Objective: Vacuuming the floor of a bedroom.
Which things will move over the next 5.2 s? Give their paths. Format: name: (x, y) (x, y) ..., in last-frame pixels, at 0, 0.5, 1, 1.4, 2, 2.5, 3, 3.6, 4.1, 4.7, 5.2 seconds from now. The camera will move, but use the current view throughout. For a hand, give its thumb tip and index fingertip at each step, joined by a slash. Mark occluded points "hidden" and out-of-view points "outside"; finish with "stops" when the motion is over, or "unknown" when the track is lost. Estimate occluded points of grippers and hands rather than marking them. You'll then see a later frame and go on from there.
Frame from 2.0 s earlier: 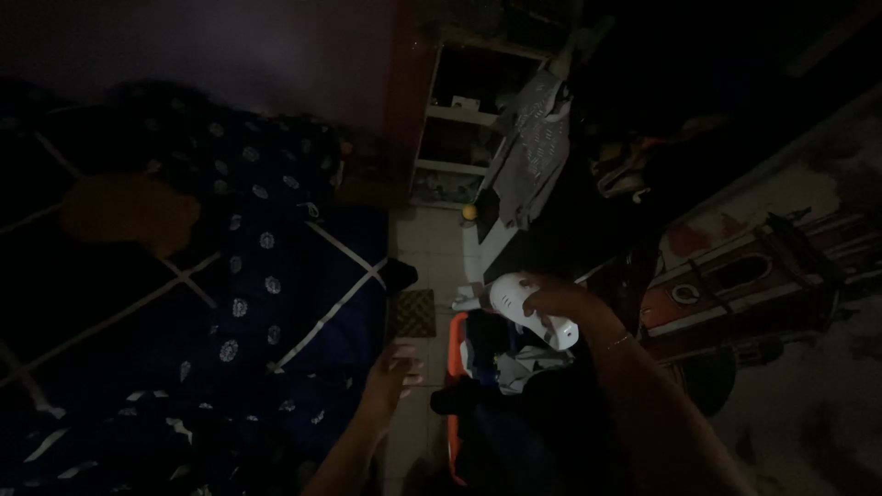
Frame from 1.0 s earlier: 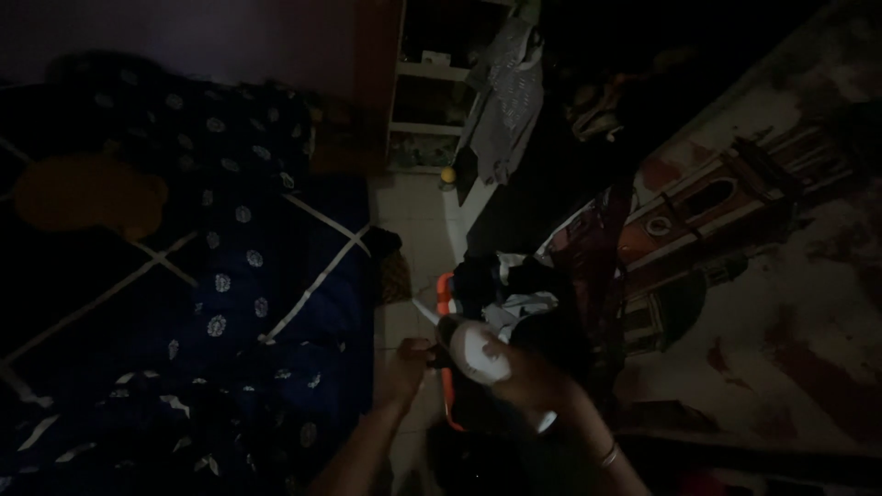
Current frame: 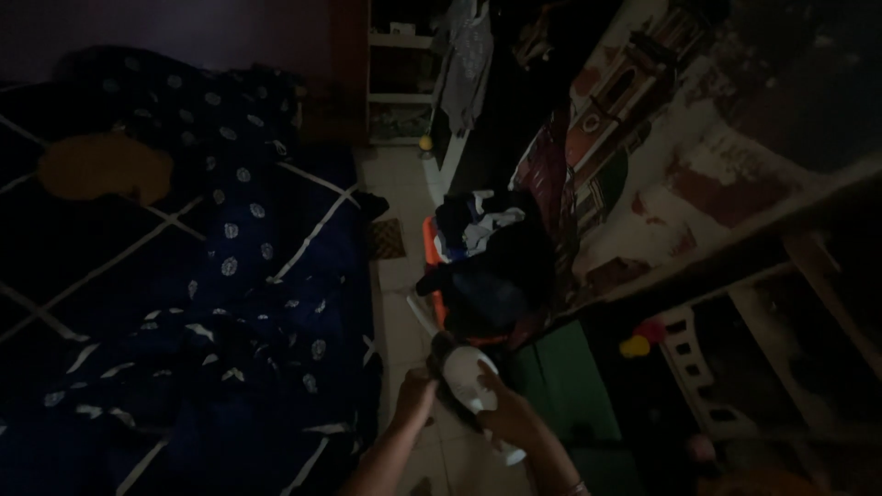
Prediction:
white stick vacuum cleaner: (463, 369) (509, 374) (467, 337) (468, 376) (459, 369) (507, 437) (466, 417) (533, 437) (556, 403) (542, 407) (547, 446)
left hand: (439, 377)/(422, 371) (410, 389)/(406, 379) (424, 374)/(423, 369) (444, 375)/(436, 375) (414, 394)/(399, 390) (425, 399)/(418, 384) (417, 429)/(410, 412) (485, 437)/(474, 421) (477, 457)/(463, 456) (479, 435)/(470, 424) (536, 413)/(516, 402)
right hand: (481, 414)/(482, 360) (543, 419)/(522, 365) (487, 370)/(476, 322) (474, 403)/(500, 387) (458, 389)/(477, 351) (535, 479)/(535, 430) (481, 461)/(484, 412) (552, 482)/(543, 428) (594, 445)/(568, 399) (556, 450)/(540, 401) outside/(547, 446)

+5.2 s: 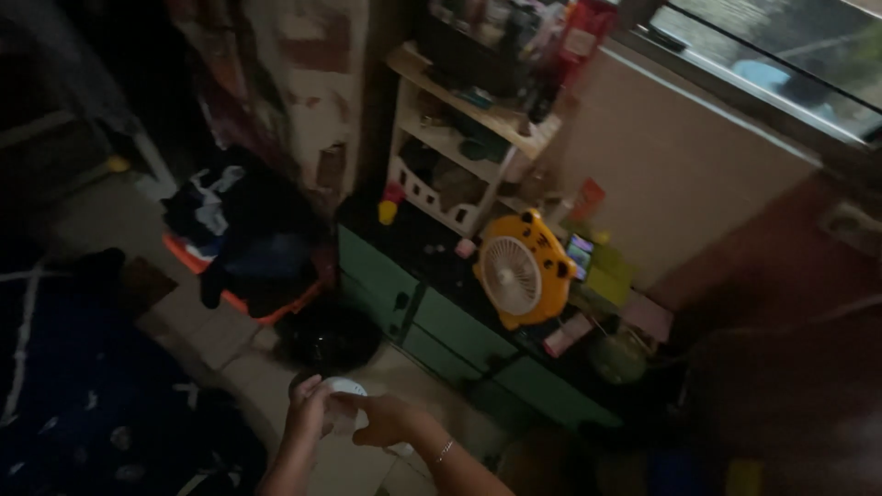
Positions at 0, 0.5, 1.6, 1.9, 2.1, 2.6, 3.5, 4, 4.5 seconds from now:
white stick vacuum cleaner: (342, 401) (365, 429) (366, 451) (401, 464) (407, 478) (404, 457) (450, 374) (443, 397) outside
left hand: (328, 379)/(315, 382) (341, 398)/(332, 393) (236, 479)/(227, 456) (248, 471)/(241, 449) (251, 472)/(244, 448) (258, 461)/(256, 444) (295, 396)/(285, 386) (308, 397)/(300, 388) outside/(379, 494)
right hand: (361, 442)/(348, 398) (388, 468)/(369, 417) (410, 482)/(376, 427) (463, 491)/(410, 450) outside/(418, 469) outside/(434, 428) (510, 325)/(459, 341) (488, 378)/(471, 357) outside/(524, 484)

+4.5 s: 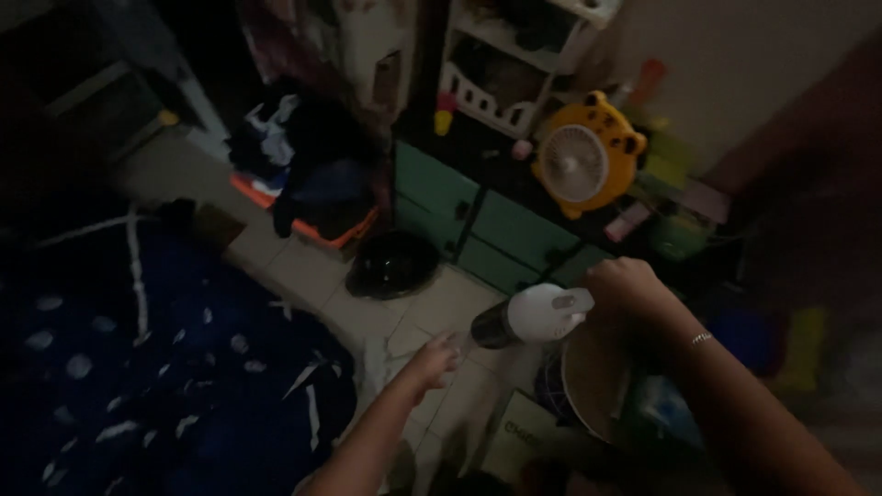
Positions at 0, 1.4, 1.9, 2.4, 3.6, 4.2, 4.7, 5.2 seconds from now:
white stick vacuum cleaner: (524, 317) (383, 477) (410, 402) (399, 426) (412, 492) (426, 427) outside (450, 439)
left hand: (458, 346)/(448, 329) (353, 465)/(357, 433) (321, 413)/(329, 393) (340, 418)/(350, 397) (379, 450)/(387, 414) (348, 462)/(361, 435) (374, 457)/(379, 428) (363, 463)/(373, 435)
right hand: (587, 315)/(581, 298) outside (380, 434)/(416, 425) (388, 484)/(418, 429) outside (411, 470)/(437, 430) outside (437, 487)/(467, 445)

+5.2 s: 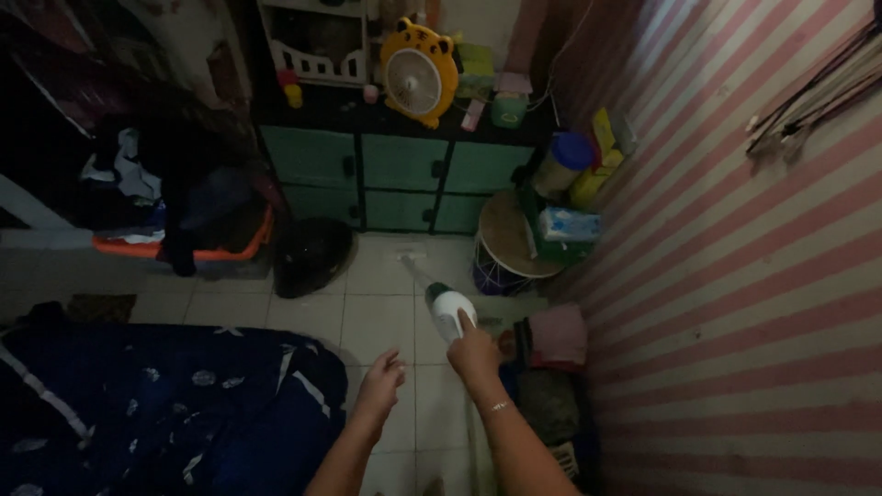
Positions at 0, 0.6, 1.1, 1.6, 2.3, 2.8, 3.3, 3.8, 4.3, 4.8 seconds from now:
white stick vacuum cleaner: (449, 309) (374, 365) (307, 345) (292, 267) (312, 225) (374, 261) (414, 258) (450, 258) (460, 245) (500, 246)
left hand: (400, 365)/(394, 352) (383, 387)/(371, 399) (288, 354)/(280, 383) (270, 274)/(250, 281) (297, 232)/(285, 233) (362, 275)/(353, 295) (423, 289)/(428, 299) (440, 289)/(440, 302) (427, 289)/(421, 296) (433, 283)/(430, 296)
right hand: (462, 343)/(463, 306) (380, 404)/(383, 396) (421, 358)/(420, 360) (403, 283)/(402, 284) (377, 260)/(378, 260) (395, 263)/(396, 262) (424, 277)/(433, 274) (456, 307)/(463, 272) (462, 284)/(474, 257) (515, 283)/(520, 252)

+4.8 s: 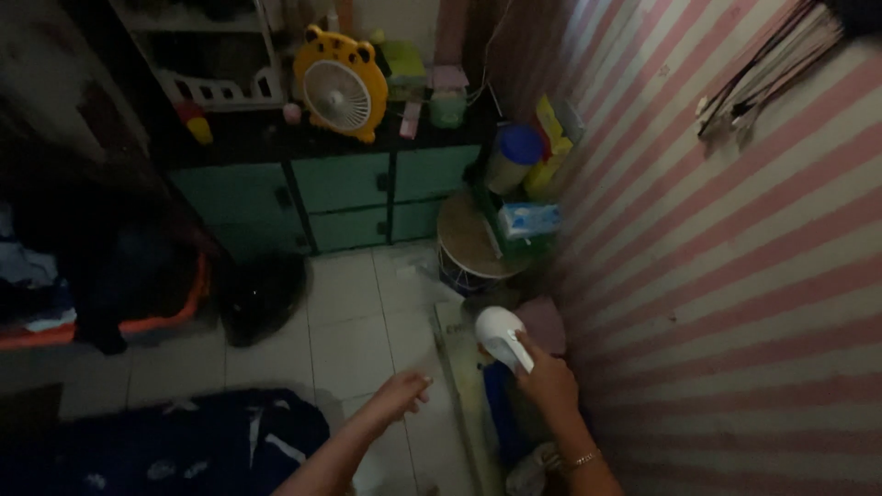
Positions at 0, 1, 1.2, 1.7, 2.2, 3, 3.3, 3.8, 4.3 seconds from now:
white stick vacuum cleaner: (495, 327) (516, 370) (497, 359) (451, 361) (494, 393) (450, 395) (516, 464) (506, 421) (476, 396)
left hand: (428, 377)/(425, 387) (453, 395)/(450, 398) (451, 394)/(450, 397) (446, 387)/(453, 387) (421, 406)/(425, 405) (376, 445)/(385, 439) (454, 469)/(452, 460) (468, 460)/(468, 453) (452, 425)/(453, 417)
right hand: (517, 367)/(517, 330) (561, 418)/(545, 366) (527, 405)/(530, 356) (470, 413)/(475, 365) (536, 441)/(533, 386) (472, 444)/(479, 391) outside/(554, 461) (547, 465)/(535, 411) (518, 437)/(500, 394)

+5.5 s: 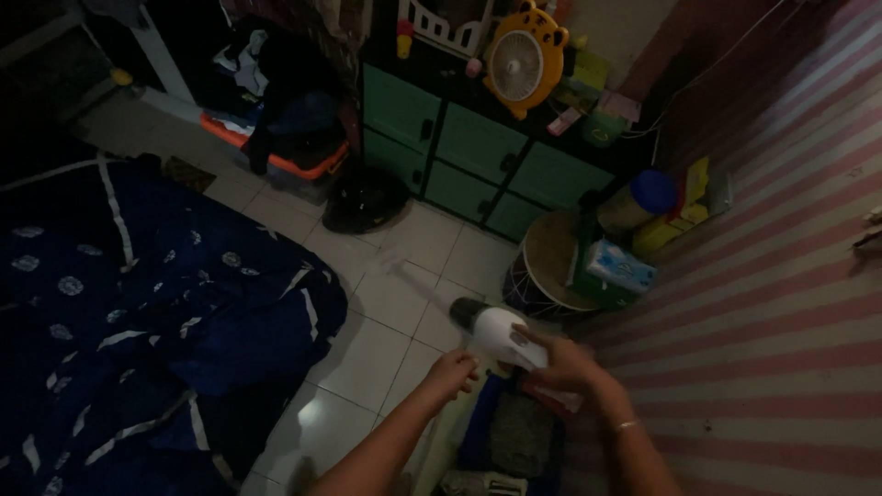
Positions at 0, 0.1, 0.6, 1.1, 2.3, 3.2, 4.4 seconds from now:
white stick vacuum cleaner: (492, 328) (504, 339) (484, 320) (467, 328) (423, 391) (288, 440) outside
left hand: (477, 360)/(473, 358) (477, 362)/(471, 360) (469, 355)/(468, 356) (463, 366)/(464, 367) (440, 412)/(444, 436) (275, 476)/(275, 494) outside
right hand: (530, 377)/(515, 324) (546, 385)/(529, 332) (532, 361)/(503, 314) (508, 373)/(484, 324) (431, 454)/(451, 397) (442, 456)/(453, 423) outside

